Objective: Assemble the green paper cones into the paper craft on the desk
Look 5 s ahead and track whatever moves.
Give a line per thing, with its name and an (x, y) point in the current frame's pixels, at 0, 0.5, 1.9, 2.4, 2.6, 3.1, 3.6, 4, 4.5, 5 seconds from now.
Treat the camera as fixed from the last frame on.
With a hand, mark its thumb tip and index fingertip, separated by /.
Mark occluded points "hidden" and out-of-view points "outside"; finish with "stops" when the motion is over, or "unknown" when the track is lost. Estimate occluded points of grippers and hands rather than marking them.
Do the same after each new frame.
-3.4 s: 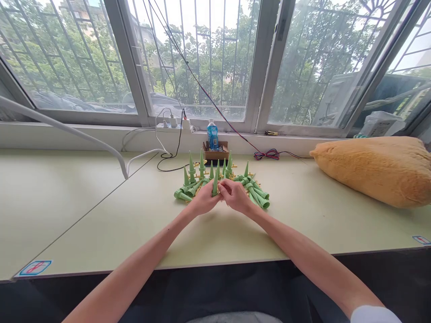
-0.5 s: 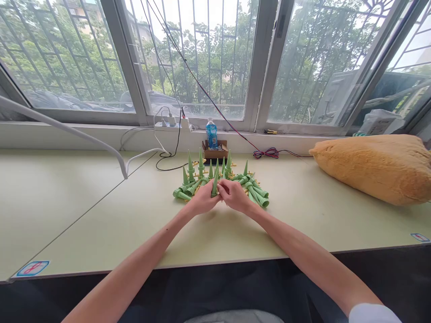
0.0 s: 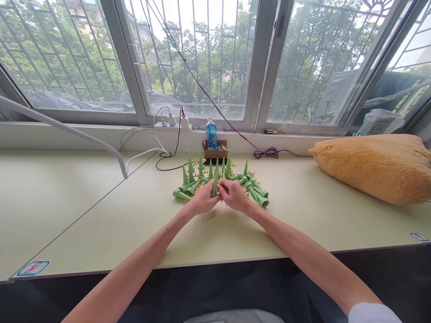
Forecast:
small yellow paper piece: hidden hidden hidden hidden hidden (218, 182) (219, 183) (219, 182) (223, 175) (224, 175)
left hand: (223, 195)/(220, 193) (224, 192)/(221, 192) (221, 179)/(221, 184) (221, 181)/(221, 187) (221, 179)/(220, 187) (220, 177)/(223, 184) (220, 178)/(225, 183) (220, 177)/(224, 184) (220, 177)/(218, 182) (216, 185)/(215, 182)
right hand: (219, 187)/(222, 194) (219, 186)/(223, 194) (219, 180)/(221, 187) (218, 182)/(220, 189) (218, 181)/(220, 188) (215, 184)/(220, 184) (214, 186)/(219, 185) (215, 185)/(219, 184) (224, 175)/(223, 179) (225, 174)/(227, 183)

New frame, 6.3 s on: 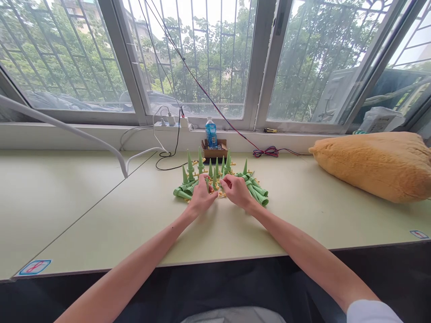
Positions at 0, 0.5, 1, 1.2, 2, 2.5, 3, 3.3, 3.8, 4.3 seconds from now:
green paper cone: (207, 184) (206, 183) (205, 183) (205, 182) (206, 183) (206, 185) (206, 185) (206, 185) (208, 197) (210, 195)
left hand: (218, 192)/(211, 180) (217, 193)/(210, 181) (218, 192)/(210, 182) (218, 193)/(210, 182) (218, 193)/(211, 183) (219, 192)/(213, 182) (220, 190)/(215, 183) (220, 184)/(216, 184) (217, 177)/(211, 183) (216, 180)/(211, 188)
right hand: (221, 181)/(224, 188) (221, 182)/(223, 189) (221, 184)/(223, 191) (221, 185)/(223, 191) (225, 195)/(224, 195) (225, 195)/(225, 192) (224, 194)/(224, 192) (225, 194)/(225, 194) (224, 192)/(224, 195) (224, 186)/(224, 189)

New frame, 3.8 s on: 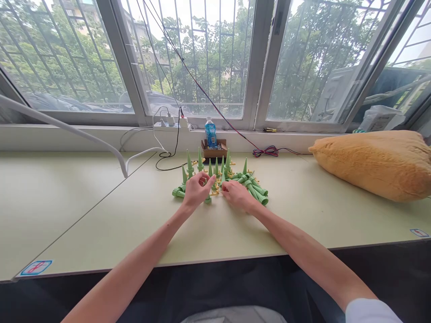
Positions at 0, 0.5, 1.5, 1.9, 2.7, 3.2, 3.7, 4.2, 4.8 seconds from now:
green paper cone: (208, 196) (210, 195) (214, 189) (211, 189) stops
left hand: (216, 177)/(211, 183) (215, 179)/(211, 188) (212, 173)/(215, 180) (211, 173)/(213, 180) (208, 172)/(210, 179) (210, 172)/(211, 179) stops
right hand: (224, 192)/(224, 194) (224, 186)/(224, 188) (222, 179)/(220, 183) (218, 182)/(217, 187) (220, 183)/(219, 187) (217, 186)/(216, 188) (214, 188)/(213, 188) (215, 187)/(215, 189) (214, 186)/(222, 193)

